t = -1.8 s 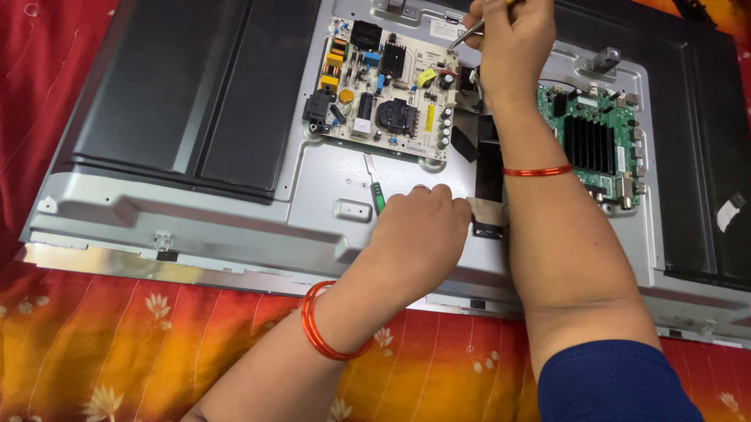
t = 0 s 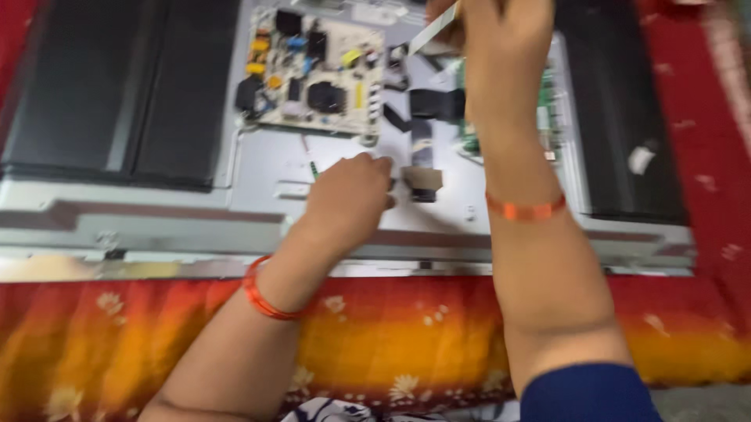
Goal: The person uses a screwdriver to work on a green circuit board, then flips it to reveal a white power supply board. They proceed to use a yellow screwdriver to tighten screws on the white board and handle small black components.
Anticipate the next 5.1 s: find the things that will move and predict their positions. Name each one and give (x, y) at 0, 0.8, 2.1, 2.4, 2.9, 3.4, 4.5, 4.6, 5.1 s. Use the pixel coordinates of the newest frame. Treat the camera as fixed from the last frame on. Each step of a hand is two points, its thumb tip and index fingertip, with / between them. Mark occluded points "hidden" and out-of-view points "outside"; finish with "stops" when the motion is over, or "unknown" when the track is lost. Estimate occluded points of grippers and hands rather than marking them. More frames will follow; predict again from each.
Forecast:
long yellow screwdriver: (446, 18) (580, 240) (602, 205) (569, 233) (615, 191) (586, 153) (592, 169) (590, 169) (609, 170)
left hand: (390, 203)/(379, 185) (360, 185)/(338, 178) (383, 288)/(385, 283) (383, 288)/(385, 286) (410, 164)/(410, 159) (378, 126)/(372, 118) (392, 129)/(389, 119) (392, 129)/(389, 119) (401, 139)/(400, 132)
right hand: outside (502, 275)/(502, 270) (503, 229)/(506, 226) (498, 236)/(485, 234) (534, 170)/(516, 161) (498, 134)/(487, 120) (497, 147)/(485, 135) (495, 147)/(483, 136) (494, 150)/(485, 141)

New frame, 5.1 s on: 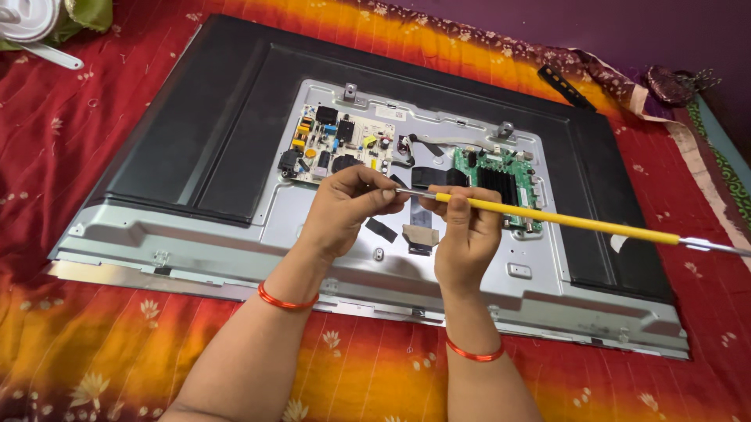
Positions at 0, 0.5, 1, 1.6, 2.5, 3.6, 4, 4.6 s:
long yellow screwdriver: (560, 219) (576, 191) (531, 164) (516, 173) (546, 191) (556, 187) (552, 190) (543, 196)
left hand: (388, 191)/(388, 186) (404, 207)/(408, 200) (422, 222)/(413, 211) (413, 215)/(409, 205) (402, 197)/(401, 197) (406, 207)/(404, 203) (409, 210)/(407, 204) (407, 206)/(403, 182)
right hand: (459, 199)/(454, 193) (472, 191)/(468, 191) (432, 198)/(433, 199) (425, 196)/(426, 199) (470, 190)/(460, 190) (472, 192)/(464, 194) (476, 190)/(467, 194) (479, 187)/(467, 191)

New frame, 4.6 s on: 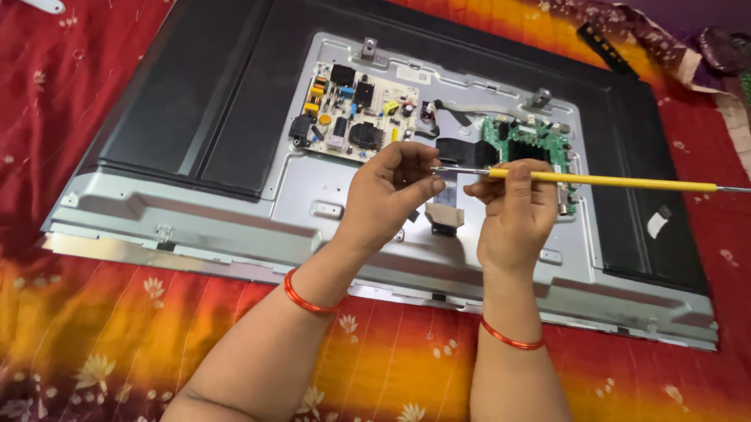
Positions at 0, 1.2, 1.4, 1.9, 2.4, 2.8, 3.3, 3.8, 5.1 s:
long yellow screwdriver: (602, 181) (565, 185) (562, 187) (563, 189) (562, 189) (562, 181) (544, 99) outside outside
left hand: (437, 184)/(434, 156) (431, 174)/(428, 169) (428, 173)/(426, 168) (429, 173)/(425, 170) (429, 174)/(427, 168) (431, 173)/(429, 165) (358, 121)/(335, 87) (268, 96)/(279, 84) (272, 94)/(288, 84)
right hand: (524, 167)/(508, 170) (509, 172)/(498, 173) (506, 173)/(495, 174) (503, 173)/(493, 176) (500, 173)/(490, 171) (506, 169)/(506, 160) (492, 92)/(493, 93) outside/(379, 2) outside

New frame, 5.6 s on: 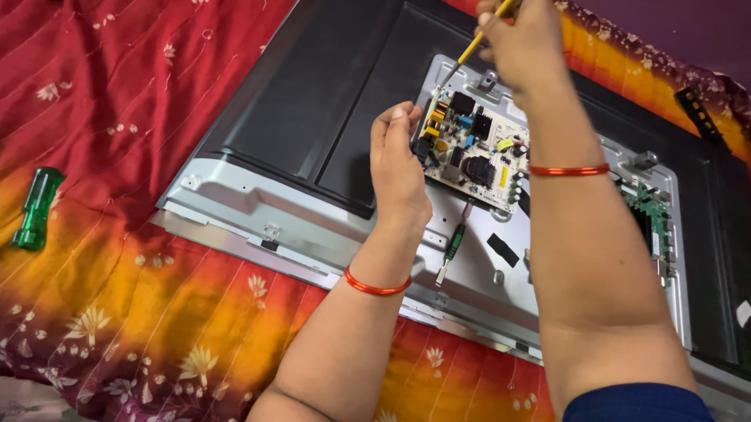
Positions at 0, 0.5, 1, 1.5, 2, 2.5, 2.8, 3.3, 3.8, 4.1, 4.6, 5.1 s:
long yellow screwdriver: (501, 9) (502, 9) (493, 26) (502, 26) (499, 29) (696, 221) (599, 130) (646, 177) (665, 140) (672, 179) (559, 96) (541, 116)
left hand: (397, 114)/(409, 106) (397, 113)/(409, 106) (395, 114)/(411, 107) (396, 115)/(412, 107) (401, 111)/(416, 106) (572, 256)/(549, 253) (543, 216)/(526, 217) (563, 225)/(537, 229) (564, 202)/(546, 201) (563, 219)/(531, 222) (499, 178)/(498, 187) (492, 188)/(490, 193)
right hand: (480, 13)/(485, 6) (487, 8)/(483, 6) outside/(488, 3) outside/(514, 0) outside/(510, 6) (666, 258)/(679, 232) unknown

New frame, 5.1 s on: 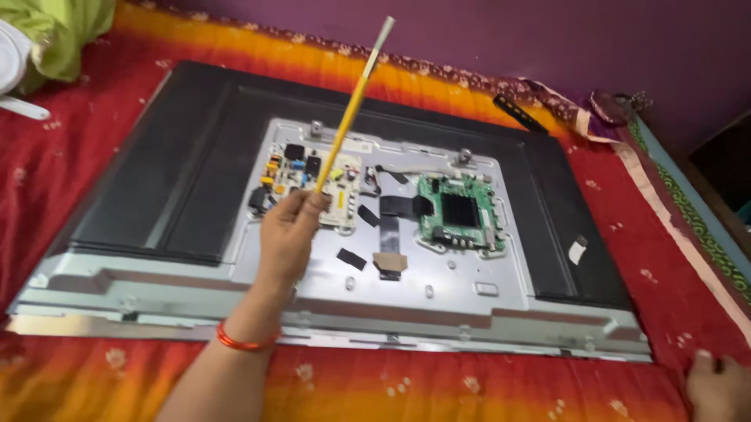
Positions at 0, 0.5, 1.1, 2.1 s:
long yellow screwdriver: (343, 131) (376, 131) (403, 153) (444, 151)
left hand: (321, 194)/(330, 199) (325, 193)/(333, 190) (344, 199)/(340, 189) (334, 194)/(338, 189)
right hand: (715, 333)/(740, 344) (372, 208)/(373, 181) (363, 179)/(360, 172) (405, 165)/(402, 158)

